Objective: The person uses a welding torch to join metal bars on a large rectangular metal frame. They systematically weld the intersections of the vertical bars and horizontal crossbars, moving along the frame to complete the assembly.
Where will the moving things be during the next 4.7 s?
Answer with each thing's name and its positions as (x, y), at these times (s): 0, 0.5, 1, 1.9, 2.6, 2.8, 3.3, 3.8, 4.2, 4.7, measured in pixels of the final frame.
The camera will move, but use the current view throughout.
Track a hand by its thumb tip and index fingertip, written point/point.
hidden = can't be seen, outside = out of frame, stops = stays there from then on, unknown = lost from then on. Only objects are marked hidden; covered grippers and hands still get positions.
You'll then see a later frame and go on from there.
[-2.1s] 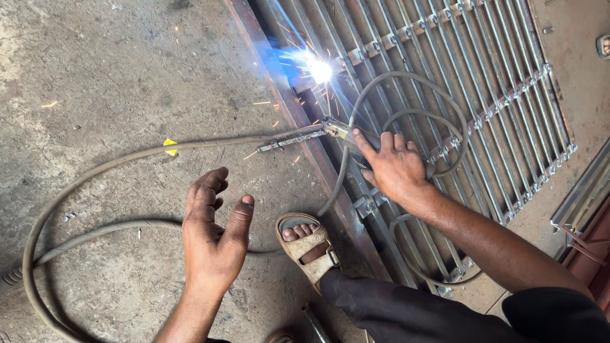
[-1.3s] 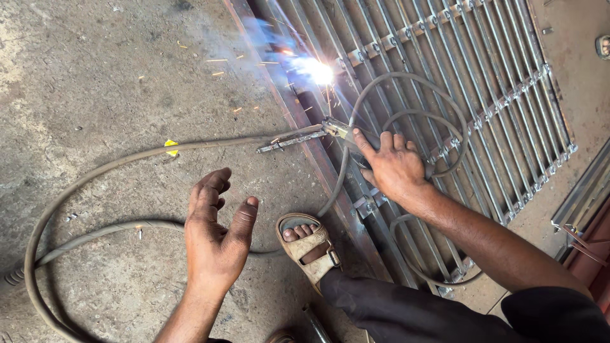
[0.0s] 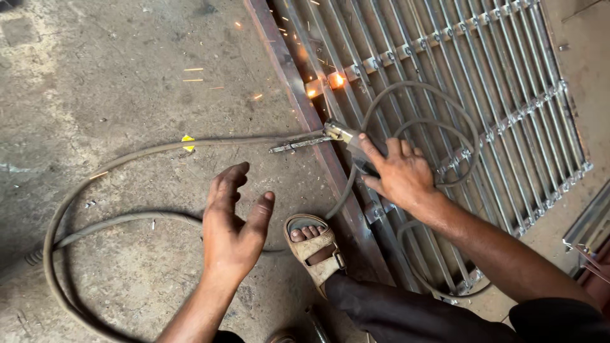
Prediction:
welding electrode holder with cable: (364, 151) (360, 149) (359, 150) (352, 150) stops
left hand: (268, 197)/(246, 165) (270, 197)/(246, 165) (267, 198)/(243, 166) (257, 209)/(230, 175) (250, 215)/(222, 180) stops
right hand: (367, 181)/(363, 137) (363, 180)/(356, 136) (362, 181)/(353, 138) (356, 183)/(343, 142) (354, 181)/(342, 140) stops

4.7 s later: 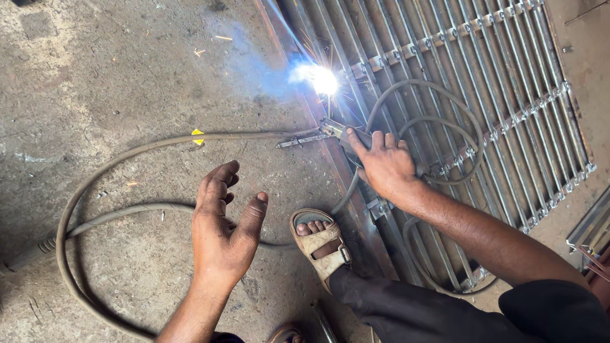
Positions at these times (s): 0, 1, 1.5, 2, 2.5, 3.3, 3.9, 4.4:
welding electrode holder with cable: (357, 141) (356, 141) (356, 141) (451, 141) outside (444, 163) (485, 248) outside
left hand: (263, 198)/(236, 165) (261, 199)/(235, 165) (261, 200)/(234, 167) (372, 225)/(364, 191) (429, 223)/(430, 201) (374, 276)/(365, 240) outside/(411, 330) outside
right hand: (362, 175)/(350, 131) (362, 174)/(349, 131) (360, 172)/(348, 131) (426, 176)/(470, 126) (582, 277)/outside (420, 190)/(460, 147) (484, 259)/(482, 231) outside

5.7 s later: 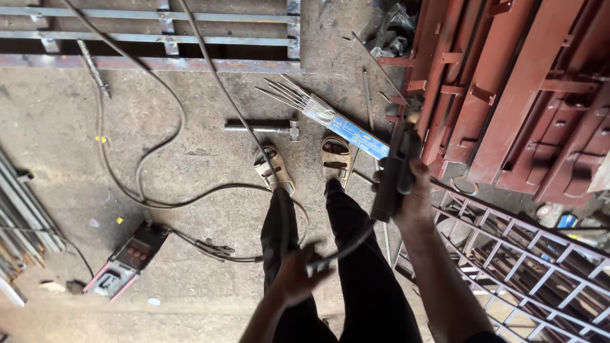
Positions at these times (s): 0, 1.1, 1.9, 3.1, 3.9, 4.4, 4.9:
welding electrode holder with cable: (396, 170) (286, 181) (294, 162) (346, 94) (354, 116) (346, 110) (342, 114)
blue and white packet of welding rods: (338, 124) (331, 130) (376, 192) hidden hidden hidden hidden
single welding rod: hidden hidden (317, 106) (317, 106) (275, 131) (226, 122) (154, 108)
left hand: (334, 270)/(327, 248) (293, 205)/(294, 206) (293, 194)/(292, 191) (342, 119)/(329, 108) (296, 135)/(298, 130) (205, 119)/(199, 118) (212, 107)/(206, 106)
right hand: (418, 163)/(390, 152) (348, 148)/(352, 149) (358, 187)/(362, 186) (366, 104)/(336, 92) (347, 134)/(359, 116) (343, 131)/(353, 112) (340, 132)/(351, 114)

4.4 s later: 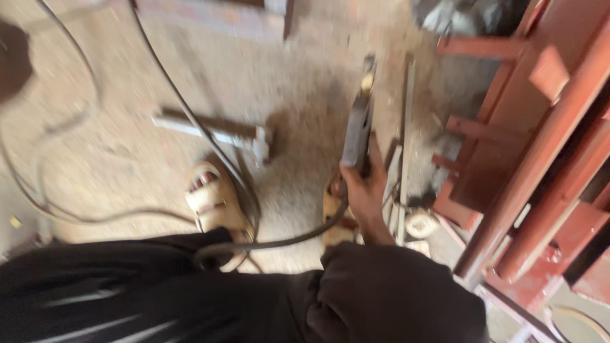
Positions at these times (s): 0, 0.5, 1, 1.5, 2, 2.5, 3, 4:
single welding rod: (176, 114) (35, 58) (43, 55) (52, 56) stops
left hand: (82, 85)/(77, 81) (75, 55)/(72, 55) (84, 54)/(79, 54) (89, 55)/(86, 56) stops
right hand: (344, 163)/(370, 132) (337, 164)/(365, 134) (342, 166)/(366, 138) (341, 170)/(364, 138) stops

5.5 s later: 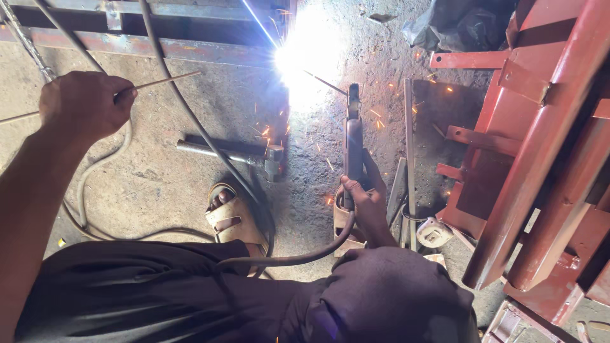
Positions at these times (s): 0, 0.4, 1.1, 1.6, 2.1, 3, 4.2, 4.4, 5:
single welding rod: (98, 96) (99, 96) (100, 96) (102, 95) (104, 94) (106, 95) (109, 93) stops
right hand: (345, 179)/(362, 150) (346, 179)/(361, 149) (348, 179)/(362, 157) (344, 178)/(361, 149) (342, 178)/(358, 149) (341, 177)/(357, 146) (339, 179)/(355, 148) (338, 178)/(345, 165) (341, 173)/(358, 144)

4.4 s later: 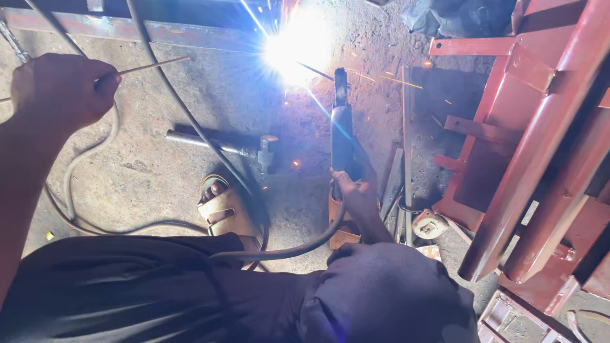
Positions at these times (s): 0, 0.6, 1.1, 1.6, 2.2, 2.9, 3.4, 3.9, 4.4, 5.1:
welding electrode holder with cable: (341, 131) (341, 130) (336, 128) (334, 127) (334, 126) (335, 126) (331, 124) (341, 121) (328, 122) (327, 122)
right hand: (334, 170)/(341, 156) (336, 165)/(354, 135) (333, 165)/(345, 136) (330, 164)/(344, 137) (331, 165)/(345, 136) (331, 164)/(349, 134) (329, 162)/(341, 137) (333, 162)/(350, 135) (327, 160)/(343, 131) (326, 160)/(341, 132)

